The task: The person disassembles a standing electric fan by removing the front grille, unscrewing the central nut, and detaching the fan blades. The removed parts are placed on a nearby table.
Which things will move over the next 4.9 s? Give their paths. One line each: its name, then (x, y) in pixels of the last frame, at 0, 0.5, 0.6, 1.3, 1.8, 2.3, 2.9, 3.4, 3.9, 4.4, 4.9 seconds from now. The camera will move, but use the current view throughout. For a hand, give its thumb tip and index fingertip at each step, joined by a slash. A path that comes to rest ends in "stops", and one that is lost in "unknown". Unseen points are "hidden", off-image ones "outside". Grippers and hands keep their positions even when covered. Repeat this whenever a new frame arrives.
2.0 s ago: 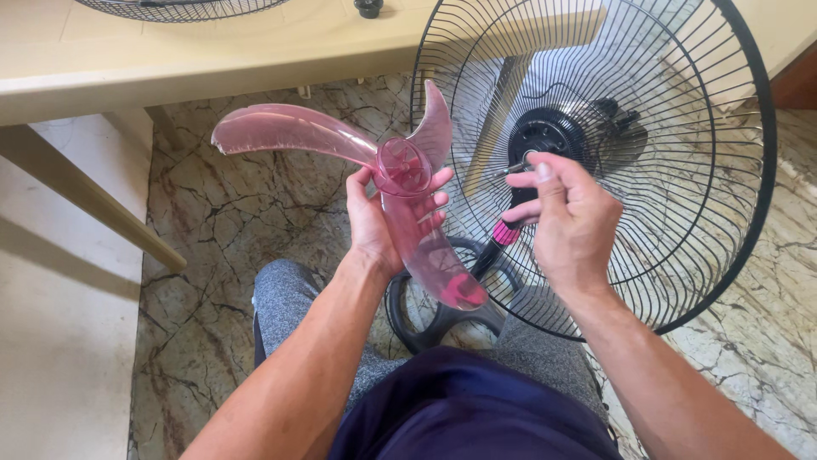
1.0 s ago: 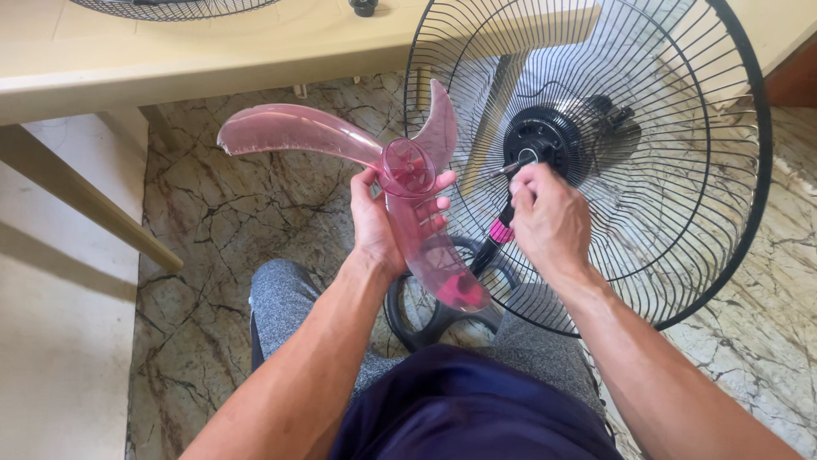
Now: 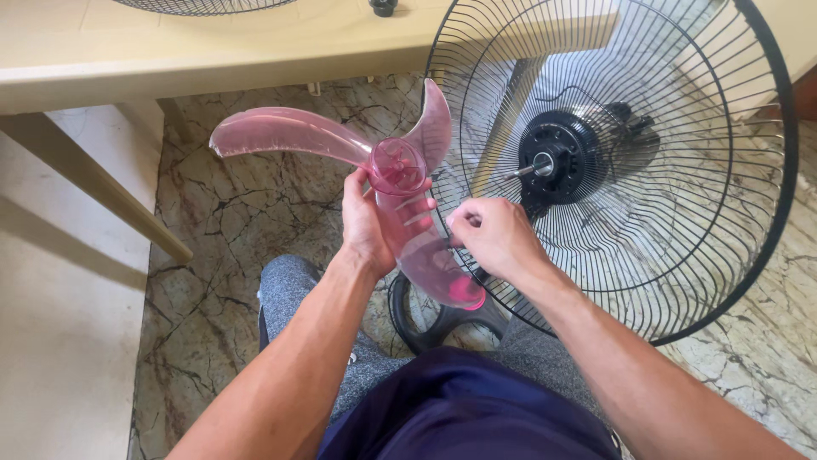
pink translucent fan blade: (396, 166) (325, 123) (318, 108) outside outside outside outside (381, 19) stops
left hand: (362, 165)/(413, 167) (305, 142)/(360, 132) (299, 134)/(353, 123) (301, 33)/(329, 36) (343, 39)/(353, 30) (348, 45)/(353, 36) (342, 47)/(343, 33) (354, 75)/(360, 64) (412, 130)/(425, 136) (486, 165)/(487, 168) (500, 184)/(501, 185)
right hand: (453, 224)/(453, 214) (417, 195)/(416, 176) (407, 180)/(403, 182) (404, 28)/(397, 46) outside (394, 1)/(393, 11) (388, 12)/(387, 12) (378, 46)/(375, 42) (429, 111)/(428, 106) (511, 178)/(511, 159) (554, 220)/(564, 193)

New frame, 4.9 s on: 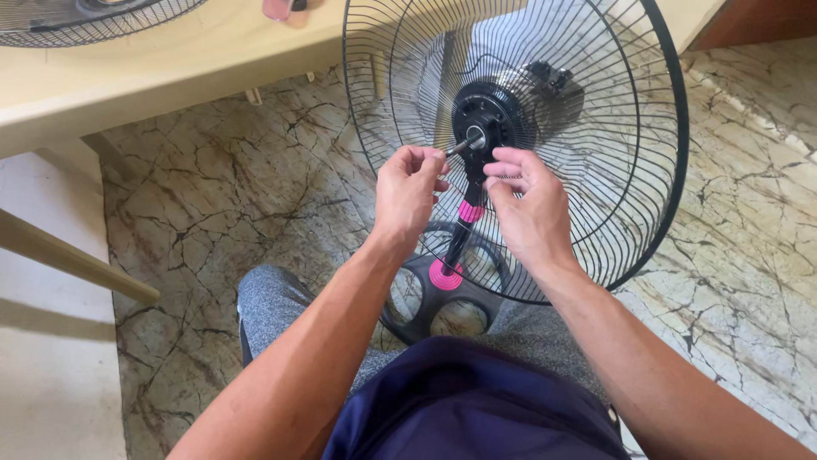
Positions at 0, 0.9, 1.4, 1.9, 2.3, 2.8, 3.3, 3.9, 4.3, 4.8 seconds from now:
left hand: (437, 155)/(440, 157) (490, 133)/(442, 139) (495, 138)/(449, 144) (499, 137)/(454, 148) (504, 138)/(457, 158) (505, 138)/(461, 163) (505, 133)/(456, 162) (503, 133)/(455, 159) (505, 131)/(457, 160) (464, 124)/(454, 154)
right hand: (492, 180)/(497, 153) (496, 172)/(508, 126) (501, 175)/(512, 129) (521, 147)/(530, 99) (527, 148)/(543, 99) (527, 161)/(533, 131) (509, 149)/(482, 161) (502, 150)/(485, 158) (505, 154)/(493, 155) (492, 121)/(474, 154)

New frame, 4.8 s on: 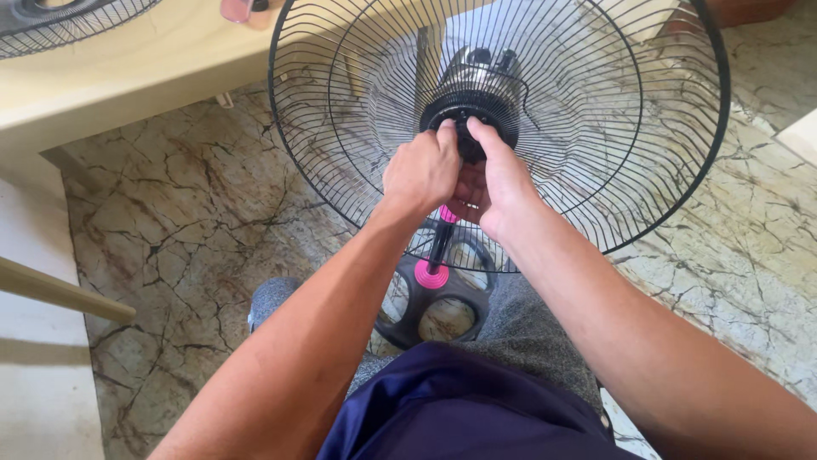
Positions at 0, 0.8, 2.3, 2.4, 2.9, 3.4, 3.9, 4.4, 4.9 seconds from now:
black grille lock nut: (461, 134) (462, 140) (447, 126) (446, 129) (449, 135) stops
black standing fan with rear wire grille: (474, 109) (467, 113) (471, 116) (471, 118) (475, 141) (476, 144) (479, 139) (475, 127) (470, 125)
left hand: (447, 123)/(438, 155) (436, 139)/(475, 166) (468, 130)/(424, 142) (469, 132)/(423, 143) (464, 144)/(428, 156) (466, 143)/(429, 168) (428, 128)/(451, 179) (478, 152)/(422, 136) (474, 153)/(422, 140)
right hand: (474, 120)/(458, 154) (497, 145)/(490, 157) (621, 134)/(630, 95) (619, 140)/(652, 68) (634, 115)/(676, 62) (643, 97)/(648, 52) (644, 99)/(666, 51) (636, 149)/(720, 102) (496, 179)/(490, 142)

